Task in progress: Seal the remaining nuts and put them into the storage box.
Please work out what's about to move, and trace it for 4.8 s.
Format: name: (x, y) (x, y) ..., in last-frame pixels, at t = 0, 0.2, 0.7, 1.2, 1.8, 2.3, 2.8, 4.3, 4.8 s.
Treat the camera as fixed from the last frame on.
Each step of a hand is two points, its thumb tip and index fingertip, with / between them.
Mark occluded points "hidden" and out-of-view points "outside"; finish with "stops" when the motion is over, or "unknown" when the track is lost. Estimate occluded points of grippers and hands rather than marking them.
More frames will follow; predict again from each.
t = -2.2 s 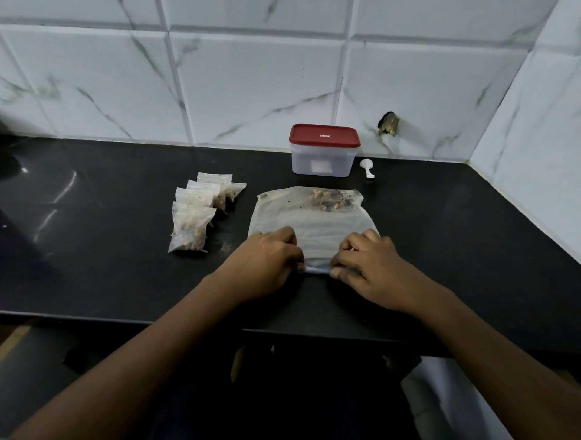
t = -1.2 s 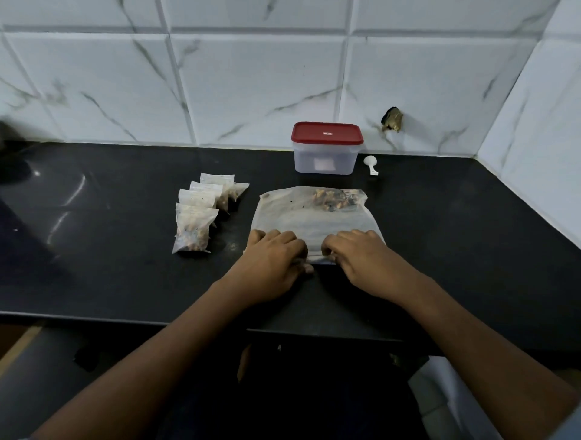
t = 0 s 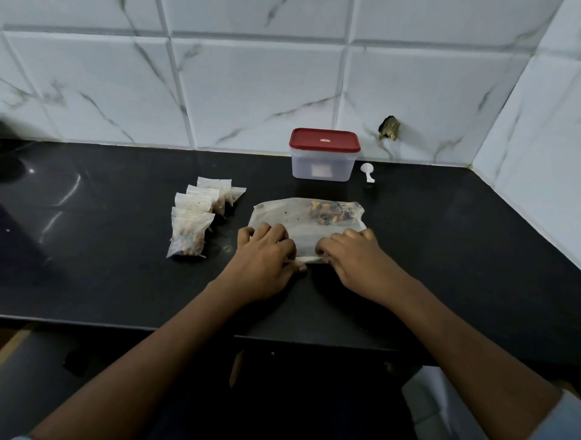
large plastic bag of nuts: (308, 229) (308, 228) (308, 230) (309, 232) (312, 236) (313, 233) (311, 231) (421, 229) (422, 229)
left hand: (301, 258)/(293, 254) (295, 245)/(293, 246) (294, 246)/(296, 243) (303, 242)/(294, 243) (305, 237)/(295, 240) (301, 242)/(302, 234) (302, 229)/(300, 217) (394, 210)/(409, 208) (406, 216)/(406, 200)
right hand: (326, 254)/(317, 250) (321, 252)/(315, 249) (316, 255)/(317, 249) (318, 254)/(314, 248) (327, 241)/(319, 239) (325, 240)/(319, 239) (325, 229)/(320, 227) (412, 269)/(410, 234) (394, 278)/(406, 238)

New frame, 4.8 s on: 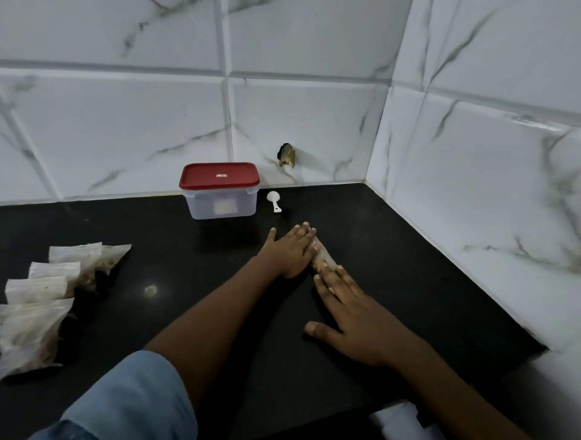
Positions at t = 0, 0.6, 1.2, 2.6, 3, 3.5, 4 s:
large plastic bag of nuts: (327, 263) (328, 278) stops
clear plastic storage box: (221, 200) (221, 200) (222, 196) (220, 272) (219, 272) (223, 273) (220, 264)
red box lid: (220, 175) (220, 175) (219, 172) (217, 241) (213, 243) (217, 241) (211, 215)
left hand: (314, 245)/(312, 227) (229, 196)/(219, 168) (197, 179)/(195, 174) (278, 260)/(266, 232) (266, 238)/(257, 234) (194, 268)/(188, 238) (179, 219)/(161, 234)
right hand: (307, 325)/(315, 273) (253, 210)/(267, 186) (243, 178)/(242, 173) (265, 241)/(255, 244) (247, 273)/(254, 247) (233, 273)/(252, 244) (236, 271)/(251, 242)

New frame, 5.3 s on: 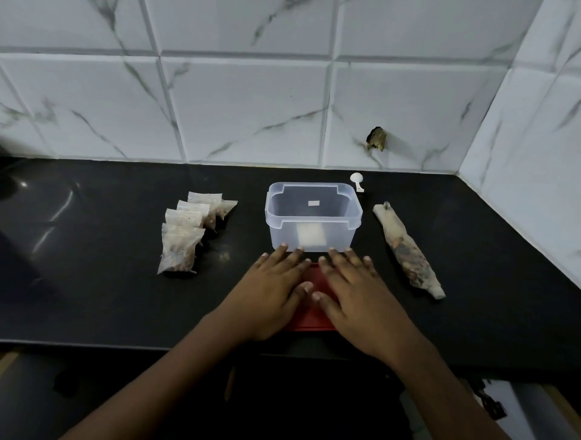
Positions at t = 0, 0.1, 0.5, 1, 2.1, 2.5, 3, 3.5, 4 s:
large plastic bag of nuts: (409, 251) (409, 251) (409, 251) (405, 251) (308, 173) (304, 188) (295, 205) (300, 214) (301, 216)
left hand: (308, 281)/(310, 257) (307, 292)/(305, 256) (316, 289)/(313, 252) (383, 305)/(376, 263) (282, 174)/(279, 178) (281, 194)/(278, 194) (280, 209)/(275, 192) (271, 220)/(272, 194) (273, 221)/(278, 192)
right hand: (316, 287)/(320, 256) (311, 296)/(314, 262) (336, 272)/(343, 245) (403, 252)/(421, 252) (333, 177)/(327, 167) (323, 186)/(318, 175) (310, 207)/(301, 197) (327, 203)/(322, 201) (327, 213)/(320, 218)

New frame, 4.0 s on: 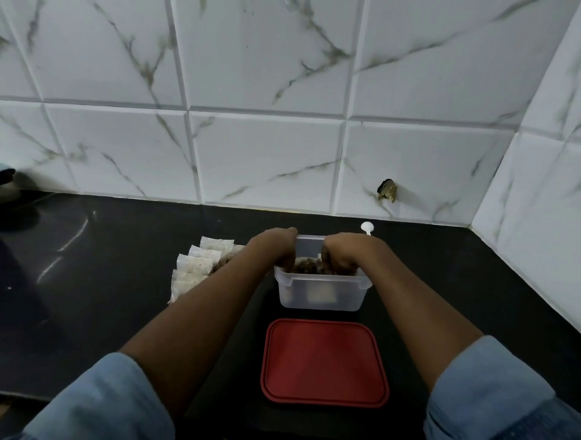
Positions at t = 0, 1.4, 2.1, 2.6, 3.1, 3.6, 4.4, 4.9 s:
small packet of nuts: (182, 283) (243, 253) (308, 266) (309, 269) hidden hidden hidden hidden
small packet of nuts: (193, 265) (193, 265) (193, 277) (205, 271) (287, 233) (327, 265) hidden hidden
small packet of nuts: (205, 254) (205, 254) (205, 254) (205, 254) (205, 254) (208, 262) (259, 220) (298, 256)
left hand: (284, 271)/(289, 242) (238, 240)/(234, 235) (191, 266)/(175, 248) (197, 261)/(188, 239) (265, 224)/(256, 209) (207, 255)/(190, 245) (258, 220)/(238, 204) (215, 223)/(207, 221)
right hand: (339, 267)/(331, 270) (252, 256)/(247, 231) (311, 267)/(305, 268) (303, 262)/(299, 268) (290, 233)/(291, 225) (338, 264)/(330, 254) (274, 222)/(278, 205) (305, 263)/(306, 237)

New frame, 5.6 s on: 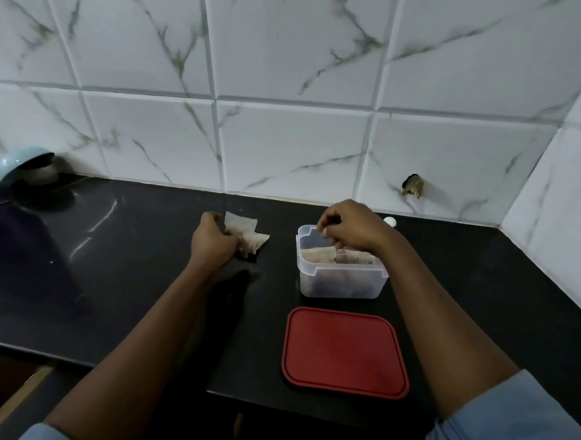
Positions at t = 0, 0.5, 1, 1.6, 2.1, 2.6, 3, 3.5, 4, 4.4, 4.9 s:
red box lid: (344, 351) (344, 351) (344, 351) (344, 351) (344, 351) (344, 351) (343, 350) (351, 273) (347, 240) (349, 247) (352, 250)
small packet of nuts: (240, 232) (347, 233) (352, 256) (353, 257) hidden hidden hidden hidden hidden hidden hidden
small packet of nuts: (258, 241) (256, 241) (255, 241) (311, 208) (353, 255) (341, 254) hidden hidden hidden hidden hidden
left hand: (239, 242)/(222, 220) (290, 208)/(289, 214) (252, 237)/(236, 230) (311, 223)/(294, 189) (319, 221)/(313, 205) (299, 232)/(295, 220) (296, 293)/(290, 300) (301, 228)/(308, 231) (309, 259)/(315, 247) (310, 267)/(315, 254) (322, 248)/(319, 232)
right hand: (329, 232)/(320, 230) (356, 240)/(356, 210) (363, 245)/(355, 242) (335, 201)/(340, 199) (354, 248)/(357, 238) (348, 250)/(343, 250) (381, 323)/(382, 313) (395, 247)/(394, 231) (395, 259)/(384, 251) (395, 269)/(386, 263) (384, 257)/(381, 241)

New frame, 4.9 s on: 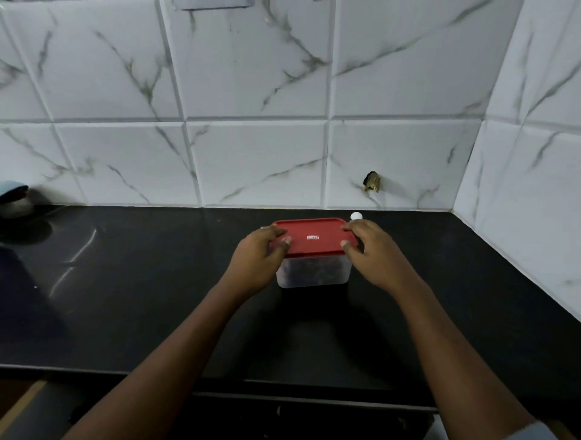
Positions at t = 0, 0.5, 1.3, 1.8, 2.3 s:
clear plastic storage box: (313, 263) (313, 263) (315, 262) (317, 210) (315, 214)
red box lid: (312, 237) (312, 237) (312, 240) (318, 193) (315, 198)
left hand: (288, 238)/(285, 226) (313, 229)/(295, 215) (283, 232)/(271, 223) (285, 184)/(298, 190) (287, 189)/(299, 199)
right hand: (343, 241)/(340, 228) (316, 232)/(319, 213) (335, 233)/(339, 225) (347, 186)/(341, 188) (339, 189)/(335, 196)

